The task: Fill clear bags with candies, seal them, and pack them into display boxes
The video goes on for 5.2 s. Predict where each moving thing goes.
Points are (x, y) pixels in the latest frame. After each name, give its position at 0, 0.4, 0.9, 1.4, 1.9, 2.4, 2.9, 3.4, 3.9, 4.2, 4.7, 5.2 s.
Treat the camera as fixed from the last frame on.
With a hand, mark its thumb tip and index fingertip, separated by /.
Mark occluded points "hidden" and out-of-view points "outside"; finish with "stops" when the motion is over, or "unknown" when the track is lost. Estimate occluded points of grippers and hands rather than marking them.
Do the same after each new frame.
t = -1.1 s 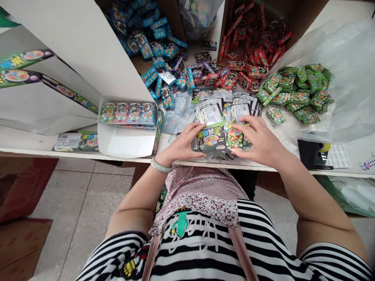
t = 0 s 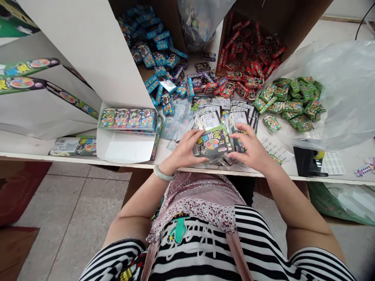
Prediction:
clear bag with black and green printed card: (213, 143) (212, 140) (191, 127) (187, 130) (187, 129) (195, 135) (203, 141) (203, 143) (193, 135) (189, 136) (190, 134) (198, 139)
small red candy box: hidden hidden hidden (222, 85) (230, 88) (233, 130) (221, 140) (213, 139) hidden hidden hidden hidden
left hand: (209, 159)/(208, 129) (208, 155)/(204, 125) (196, 143)/(184, 115) (190, 144)/(179, 118) (191, 144)/(180, 118) (195, 150)/(189, 123) (199, 158)/(198, 128) (199, 161)/(200, 131) (194, 153)/(186, 122) (191, 151)/(182, 122) (191, 150)/(183, 121) (197, 156)/(193, 127)
right hand: (224, 157)/(224, 138) (229, 139)/(229, 138) (226, 97)/(228, 93) unknown

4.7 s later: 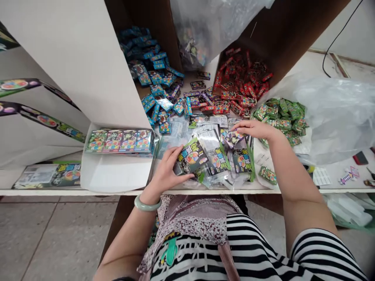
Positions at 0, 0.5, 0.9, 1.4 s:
clear bag with black and green printed card: (192, 157) (200, 161) (203, 167) (206, 165)
small purple candy box: (235, 138) (233, 143) (226, 165) hidden
left hand: (193, 174)/(185, 145) (199, 179)/(194, 150) (201, 183)/(199, 153) (202, 183)/(199, 152)
right hand: (233, 131)/(228, 130) (233, 156)/(233, 137) (233, 173)/(216, 159) (221, 174)/(211, 148)

